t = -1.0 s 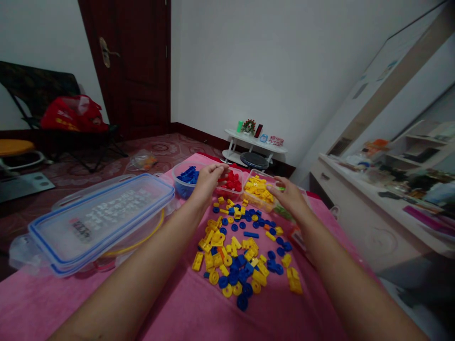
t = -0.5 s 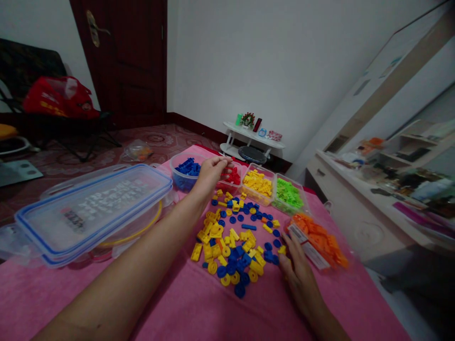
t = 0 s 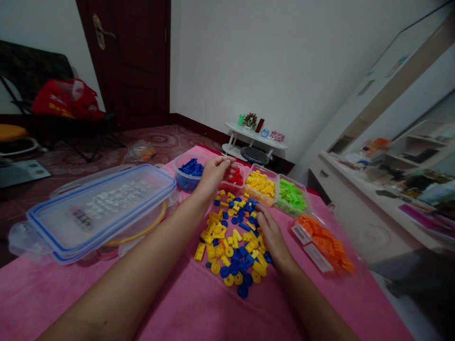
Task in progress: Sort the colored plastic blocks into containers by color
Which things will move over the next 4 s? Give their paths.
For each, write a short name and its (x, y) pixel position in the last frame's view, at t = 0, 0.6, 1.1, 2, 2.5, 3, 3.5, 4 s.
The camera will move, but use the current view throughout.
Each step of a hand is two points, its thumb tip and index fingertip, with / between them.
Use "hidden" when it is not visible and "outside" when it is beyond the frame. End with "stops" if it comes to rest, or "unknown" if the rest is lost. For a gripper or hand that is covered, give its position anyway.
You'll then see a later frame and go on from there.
pile of yellow and blue blocks: (235, 244) (236, 235) (241, 244) (240, 235) (242, 238) (256, 243) stops
left hand: (230, 162)/(236, 161) (231, 188)/(228, 191) (237, 201)/(235, 200) (235, 198)/(237, 202) (229, 202)/(231, 203) (225, 217)/(228, 211) (241, 214)/(246, 209) (251, 220)/(251, 216)
right hand: (259, 214)/(256, 204) (223, 238)/(219, 233) (256, 199)/(251, 198) (222, 288)/(215, 258) (246, 211)/(243, 215) (256, 214)/(252, 212) (263, 222)/(257, 217) (261, 222)/(256, 221)

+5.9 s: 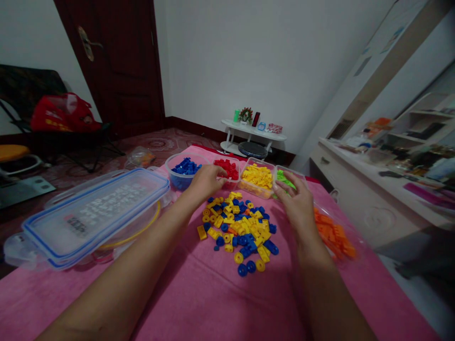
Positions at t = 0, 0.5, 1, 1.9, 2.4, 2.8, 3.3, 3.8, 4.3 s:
left hand: (225, 180)/(227, 177) (230, 193)/(233, 191) (204, 177)/(201, 175) (219, 175)/(218, 173) unknown
right hand: (273, 186)/(277, 174) (242, 213)/(233, 201) (239, 214)/(233, 207) (272, 188)/(274, 174) (250, 201)/(246, 198) (247, 202)/(243, 197) (243, 204)/(237, 198) (241, 203)/(237, 196) (269, 190)/(270, 183)

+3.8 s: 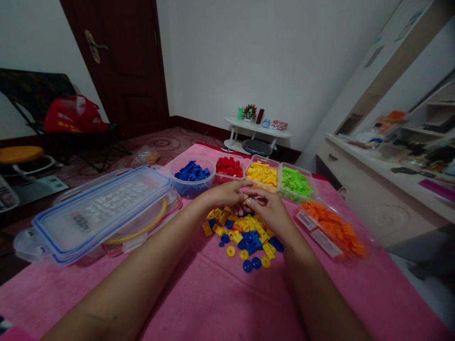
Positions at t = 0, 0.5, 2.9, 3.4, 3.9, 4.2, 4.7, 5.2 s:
clear lid with blue rim: (106, 209) (106, 209) (91, 248) (101, 241) (100, 247) stops
round clear tub of blue blocks: (192, 176) (192, 176) (192, 176) (192, 176) (194, 181) (194, 182) (198, 184) (198, 184)
left hand: (249, 201)/(255, 186) (243, 196)/(247, 189) (162, 173)/(152, 182) (166, 160)/(168, 170) (175, 174)/(176, 174) (178, 175)/(179, 172) (226, 197)/(234, 188) (199, 229)/(219, 193)
right hand: (246, 200)/(242, 193) (274, 187)/(276, 180) (251, 200)/(244, 199) (252, 201)/(245, 199) (263, 194)/(256, 193) (260, 195)/(253, 193) (264, 198)/(258, 197) (264, 202)/(259, 200)

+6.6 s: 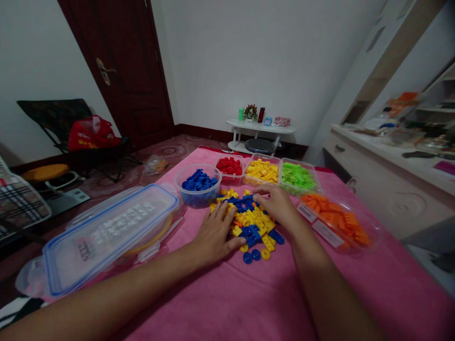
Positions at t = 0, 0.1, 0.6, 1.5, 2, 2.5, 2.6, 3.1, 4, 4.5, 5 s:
pile of yellow and blue blocks: (250, 222) (253, 221) (256, 223) (239, 222) (239, 222) (239, 222) (239, 222) (239, 222) (241, 214) (242, 216) (245, 216)
left hand: (245, 241)/(238, 210) (252, 239)/(245, 209) (257, 209)/(258, 194) (252, 208)/(253, 199) (251, 210)/(254, 200) (256, 215)/(259, 210) (257, 215)/(260, 212) (249, 206)/(255, 200) (241, 201)/(244, 188) (239, 203)/(245, 192) (243, 206)/(250, 200)
right hand: (255, 196)/(251, 193) (258, 195)/(254, 192) (267, 198)/(262, 191) (262, 190)/(263, 188) (229, 189)/(226, 189) (236, 197)/(235, 200) (242, 195)/(241, 198) (269, 211)/(268, 211) (252, 194)/(248, 194) (250, 204)/(244, 193) (257, 198)/(253, 192)

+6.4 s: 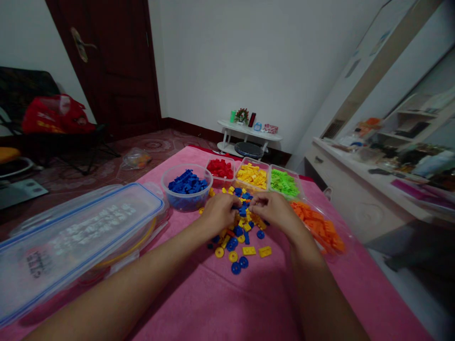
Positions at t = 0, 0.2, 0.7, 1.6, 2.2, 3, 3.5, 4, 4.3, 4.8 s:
pile of yellow and blue blocks: (241, 230) (241, 230) (241, 230) (241, 230) (241, 230) (241, 230) (241, 230) (241, 230) (241, 230) (228, 226)
left hand: (235, 211)/(241, 207) (239, 202)/(242, 200) (233, 191)/(236, 195) (241, 196)/(245, 198) (222, 174)/(229, 171) (225, 214)/(232, 212) (236, 194)/(242, 200) (243, 194)/(247, 199) (235, 182)/(240, 184) (205, 164)/(207, 157)
right hand: (253, 208)/(252, 209) (251, 203)/(251, 203) (258, 232)/(254, 223) (247, 198)/(246, 195) (246, 204)/(244, 203) (243, 225)/(236, 219) (245, 205)/(240, 198) (243, 202)/(236, 199) (252, 191)/(248, 191) (218, 212)/(215, 210)

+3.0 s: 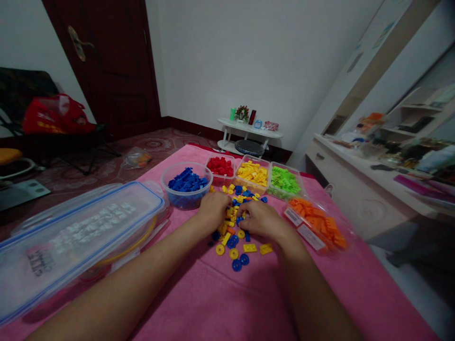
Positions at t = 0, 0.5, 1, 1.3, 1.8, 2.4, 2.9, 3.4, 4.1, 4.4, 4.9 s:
pile of yellow and blue blocks: (234, 224) (234, 224) (234, 224) (234, 224) (228, 223) (244, 215) (245, 211) (247, 208) (244, 205) stops
left hand: (226, 211)/(233, 210) (236, 192)/(243, 198) (243, 191)/(248, 197) (235, 179)/(240, 181) (205, 161)/(207, 154) (227, 180)/(234, 180) (271, 293)/(282, 264) (239, 209)/(244, 203) (245, 219)/(238, 219) (240, 216)/(236, 214) (249, 206)/(250, 199)
right hand: (244, 222)/(237, 217) (245, 202)/(240, 196) (244, 199)/(236, 196) (253, 188)/(248, 189) (218, 209)/(215, 207) (224, 217)/(220, 216) (265, 192)/(259, 191) (272, 209)/(267, 205) (263, 227)/(263, 222) (262, 223)/(262, 220) (264, 220)/(262, 217)

